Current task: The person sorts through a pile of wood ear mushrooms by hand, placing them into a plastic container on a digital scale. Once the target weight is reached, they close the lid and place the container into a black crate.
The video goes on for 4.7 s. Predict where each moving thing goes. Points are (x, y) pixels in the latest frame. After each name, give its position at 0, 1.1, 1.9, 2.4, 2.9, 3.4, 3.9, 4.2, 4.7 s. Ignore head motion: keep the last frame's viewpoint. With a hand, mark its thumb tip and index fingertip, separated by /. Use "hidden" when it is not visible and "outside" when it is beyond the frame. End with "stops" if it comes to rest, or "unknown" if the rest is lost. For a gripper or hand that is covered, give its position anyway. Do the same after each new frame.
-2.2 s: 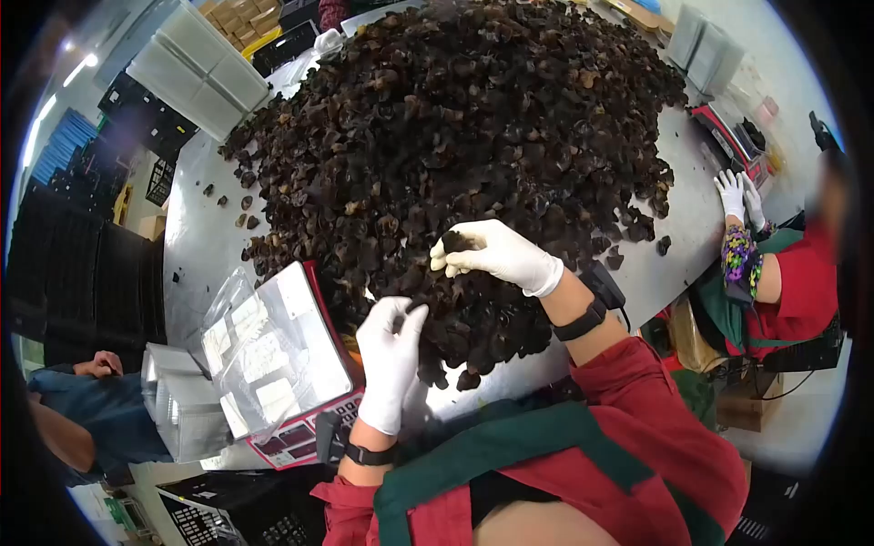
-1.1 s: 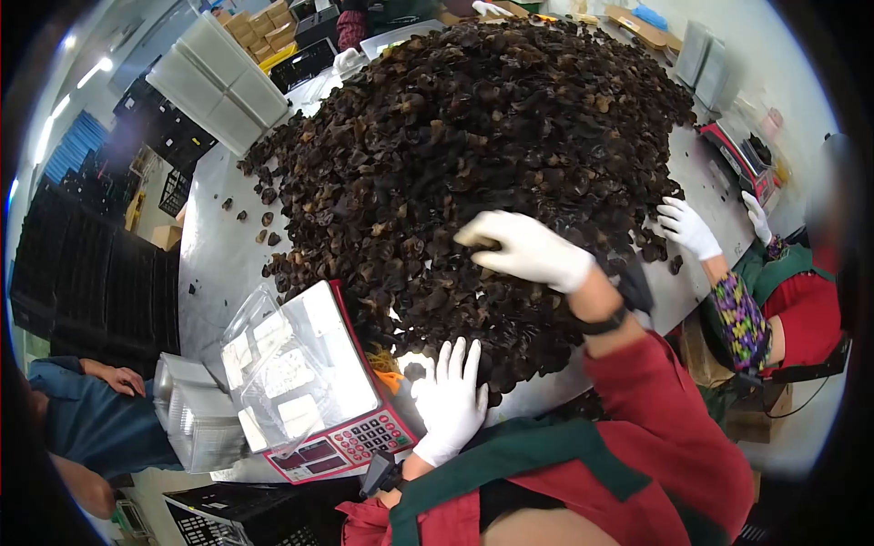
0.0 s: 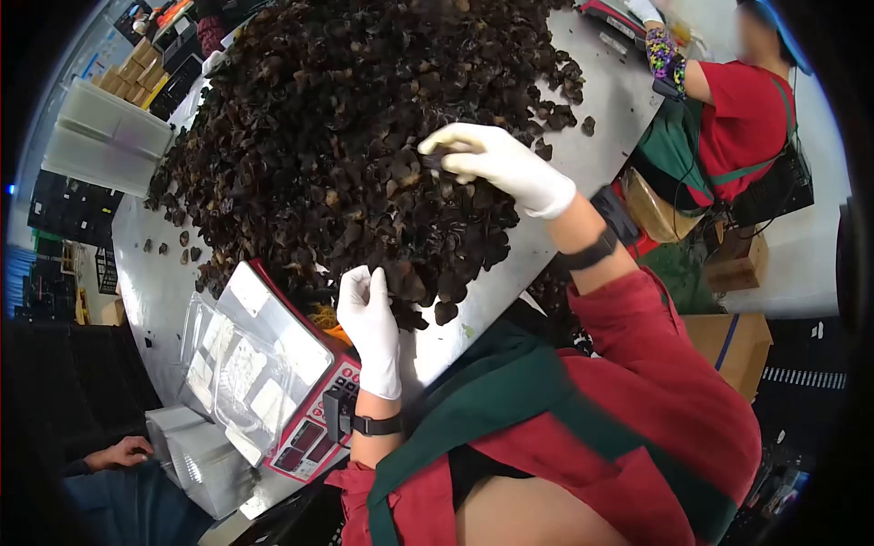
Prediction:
dark wood ear mushroom: (437, 158) (384, 268) hidden hidden hidden hidden hidden hidden hidden
dark wood ear mushroom: hidden hidden (481, 181) (459, 167) (591, 177) hidden hidden hidden hidden
brown wood ear mushroom: hidden hidden hidden hidden hidden hidden (499, 122) (521, 112) (508, 103)
left hand: (378, 272)/(375, 270) (362, 276)/(359, 268) (378, 271)/(368, 262) (397, 252)/(388, 225) (438, 268)/(432, 238) (432, 273)/(427, 243) stops
right hand: (444, 163)/(423, 152) (413, 283)/(391, 252) (487, 182)/(476, 170) (463, 171)/(460, 165) (593, 173)/(591, 181) (582, 175)/(590, 181) (502, 128)/(501, 121) (516, 119)/(516, 108) (513, 108)/(505, 102)

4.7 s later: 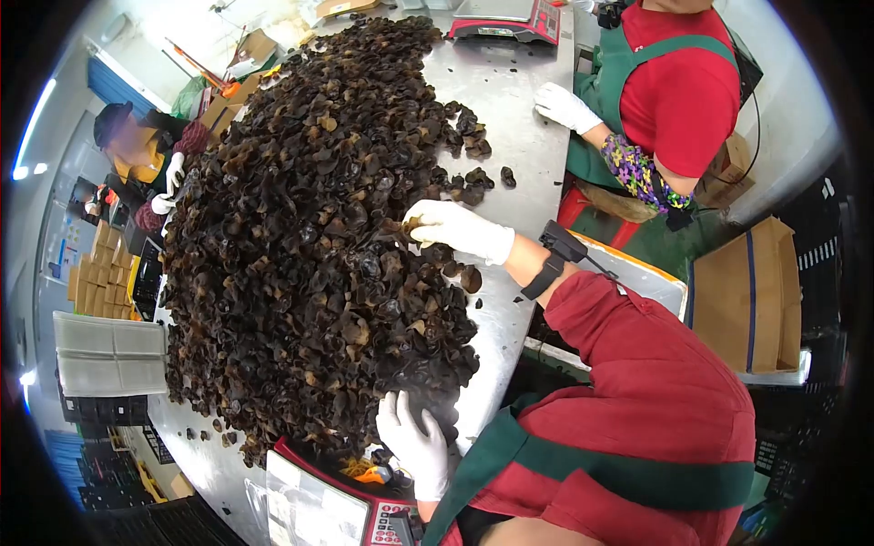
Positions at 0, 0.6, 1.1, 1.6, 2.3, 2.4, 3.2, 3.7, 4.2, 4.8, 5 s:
brown wood ear mushroom: (406, 229) (407, 368) (407, 389) (394, 386) (462, 355) (530, 315) hidden hidden hidden hidden hidden
left hand: (421, 414)/(401, 394) (394, 377)/(387, 375) (395, 398)/(389, 389) (383, 394)/(391, 390) (428, 387)/(425, 371) (420, 380)/(415, 363) (396, 334)/(378, 325) (380, 393)/(373, 394) (377, 408)/(369, 396) (382, 412)/(364, 394) (378, 407)/(359, 392)
right hand: (412, 234)/(404, 229) (402, 358)/(396, 361) (402, 380)/(396, 377) (385, 359)/(395, 377) (469, 353)/(458, 345) (532, 320)/(521, 310) (537, 263)/(530, 240) (493, 99)/(475, 78) (394, 280)/(385, 266) (341, 246)/(340, 236) (351, 244)/(349, 242)

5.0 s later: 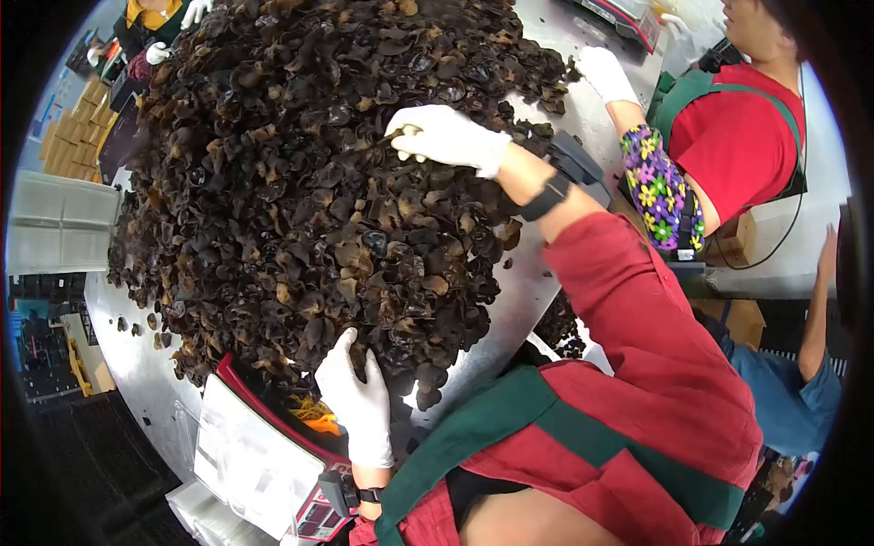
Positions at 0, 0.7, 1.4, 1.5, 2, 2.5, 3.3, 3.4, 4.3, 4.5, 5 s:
brown wood ear mushroom: hidden hidden hidden hidden hidden (522, 166) (484, 272) (514, 282) (526, 299) (550, 321) hidden
left hand: (366, 352)/(349, 331) (373, 347)/(360, 318) (372, 351)/(357, 321) (374, 352)/(359, 322) (367, 355)/(349, 324) (413, 212)/(402, 189) (478, 305)/(468, 265) (484, 302)/(474, 257) (508, 294)/(504, 285) (531, 328)/(530, 294) (405, 328)/(387, 297)
right hand: (395, 145)/(391, 142) (470, 176)/(459, 163) (459, 161)/(444, 147) (457, 162)/(444, 148) (436, 151)/(436, 151) (508, 166)/(503, 162) (465, 283)/(448, 253) (498, 271)/(488, 272) (528, 276)/(497, 270) (538, 301)/(522, 307) (525, 187)/(518, 169)

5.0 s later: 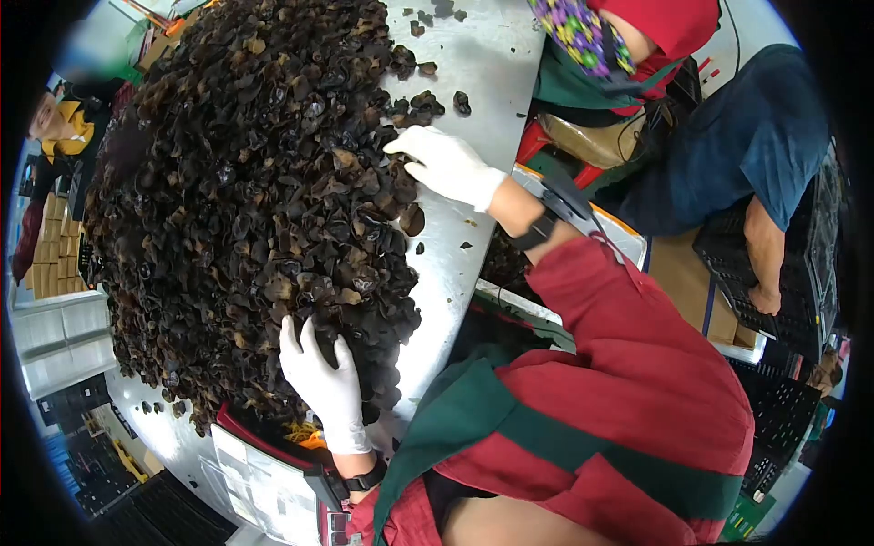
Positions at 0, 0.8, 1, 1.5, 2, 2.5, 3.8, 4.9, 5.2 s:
small dark wood ear mushroom: (399, 156) (475, 162) (525, 184) hidden hidden hidden hidden hidden hidden
small dark wood ear mushroom: hidden hidden hidden (423, 165) (520, 173) hidden hidden hidden hidden
left hand: (335, 341)/(306, 319) (366, 256)/(366, 229) (353, 268)/(345, 253) (314, 306)/(308, 295) (302, 322)/(282, 312) (320, 373)/(289, 351) (352, 397)/(324, 382) (292, 387)/(281, 370) (289, 394)/(281, 374)
right hand: (408, 167)/(394, 152) (480, 159)/(463, 155) (520, 156)/(506, 149) (419, 170)/(415, 164) (519, 179)/(513, 177) (415, 225)/(415, 214) (334, 341)/(303, 328) (344, 316)/(342, 311) (326, 327)/(315, 319)

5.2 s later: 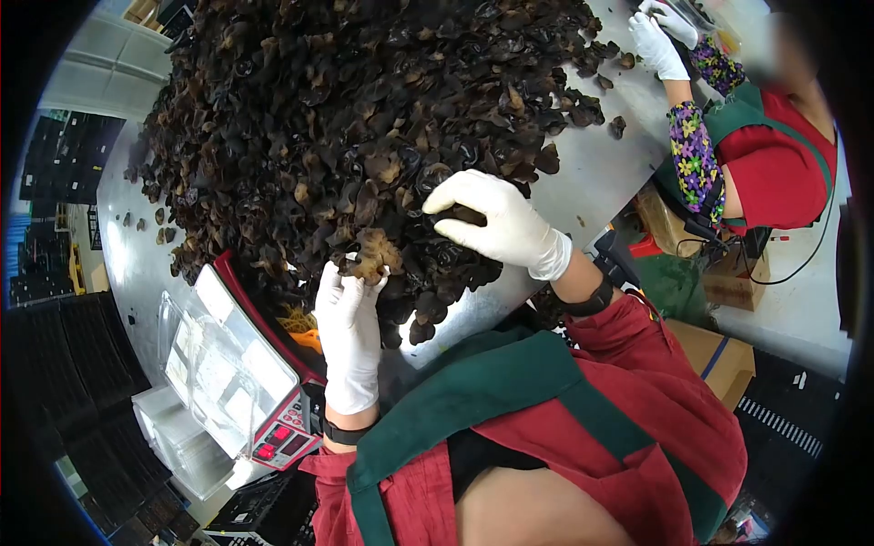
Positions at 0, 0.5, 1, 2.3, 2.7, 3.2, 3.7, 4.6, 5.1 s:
brown wood ear mushroom: hidden hidden (475, 210) (414, 196) (453, 201) (588, 211) hidden hidden hidden
left hand: (356, 273)/(352, 249) (382, 264)/(373, 230) (393, 283)/(376, 269) (407, 206)/(400, 187) (430, 209)/(429, 193) (398, 125)/(379, 86) (393, 207)/(384, 173) (409, 271)/(401, 232) (391, 259)/(389, 231)
right hand: (442, 228)/(437, 214) (576, 269)/(554, 236) (464, 210)/(466, 200) (421, 197)/(420, 197) (453, 202)/(445, 192) (588, 206)/(578, 200) (381, 95)/(375, 83) (435, 179)/(409, 153) (320, 180)/(303, 155)

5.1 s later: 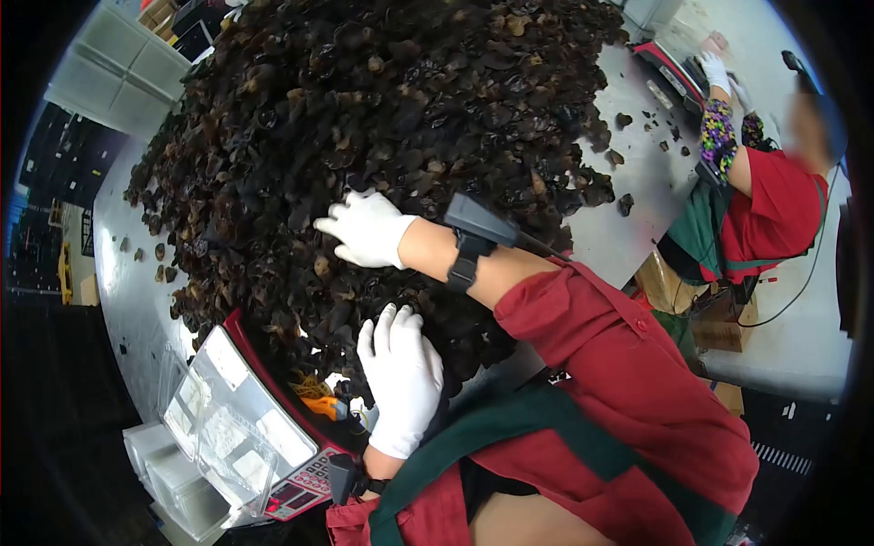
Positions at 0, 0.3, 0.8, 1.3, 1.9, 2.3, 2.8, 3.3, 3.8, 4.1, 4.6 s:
left hand: (416, 343)/(417, 317) (403, 307)/(405, 287) (407, 317)/(405, 301) (397, 316)/(394, 294) (411, 321)/(407, 317) (399, 340)/(393, 334) (400, 346)/(397, 334) (404, 346)/(402, 332) (404, 332)/(388, 304) (334, 221)/(337, 199) (342, 232)/(337, 204)
right hand: (339, 250)/(322, 220) (411, 266)/(392, 242) (424, 254)/(412, 230) (319, 224)/(300, 204) (375, 266)/(366, 258) (288, 242)/(252, 234) (342, 259)/(335, 246) (328, 275)/(331, 260) (427, 235)/(435, 227) (464, 247)/(448, 242) (457, 252)/(443, 241)

